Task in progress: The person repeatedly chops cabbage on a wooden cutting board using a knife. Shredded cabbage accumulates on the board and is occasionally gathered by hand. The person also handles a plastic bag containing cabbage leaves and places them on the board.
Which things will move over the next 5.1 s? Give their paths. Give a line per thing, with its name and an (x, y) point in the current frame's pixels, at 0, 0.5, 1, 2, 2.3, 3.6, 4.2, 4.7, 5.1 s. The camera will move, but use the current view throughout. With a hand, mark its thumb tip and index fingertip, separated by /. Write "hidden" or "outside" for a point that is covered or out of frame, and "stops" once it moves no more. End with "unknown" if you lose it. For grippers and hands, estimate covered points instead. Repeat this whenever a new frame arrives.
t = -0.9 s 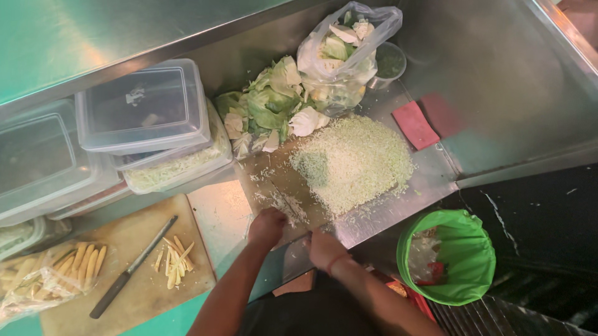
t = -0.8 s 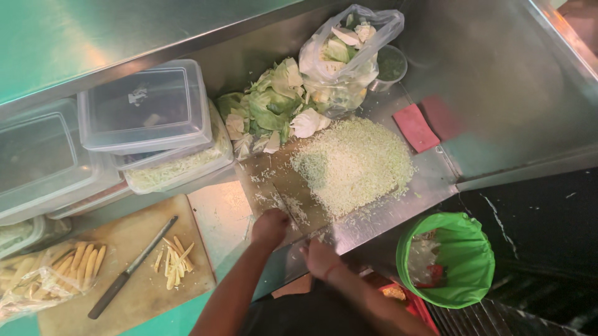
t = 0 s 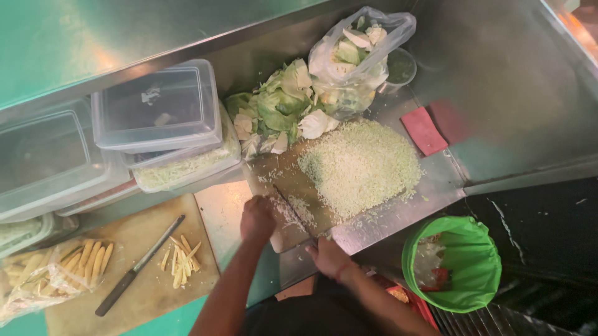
long dark-handled chopping knife: (303, 225) (301, 229) (302, 231) (299, 229) (290, 236) (350, 200) (367, 213) (320, 191) (367, 153)
small bunch of chopped cabbage: (297, 212) (297, 210) (297, 209) (297, 209) (297, 209) (338, 189) hidden hidden hidden
left hand: (268, 212)/(270, 201) (283, 225)/(287, 219) (287, 224)/(286, 220) (263, 222)/(263, 218) (234, 238)/(233, 233) (322, 258)/(324, 246) (318, 257)/(324, 240) (252, 259)/(264, 247) (253, 223)/(258, 210)
right hand: (307, 247)/(317, 246) (308, 244)/(316, 241) (305, 248)/(312, 246) (303, 248)/(309, 247) (296, 251)/(307, 250) (359, 222)/(368, 224) (380, 238)/(388, 235) (334, 213)/(340, 210) (375, 174)/(383, 164)

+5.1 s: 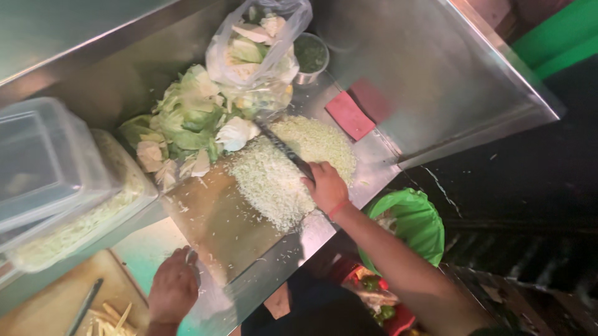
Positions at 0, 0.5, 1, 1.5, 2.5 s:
left hand: (190, 270)/(192, 255) (230, 277)/(215, 267) (213, 276)/(221, 273) (222, 260)/(231, 259) (203, 293)/(150, 291)
right hand: (306, 179)/(312, 165) (332, 204)/(341, 191) (289, 236)/(296, 218) (232, 281)/(243, 257) (205, 275)/(201, 261)

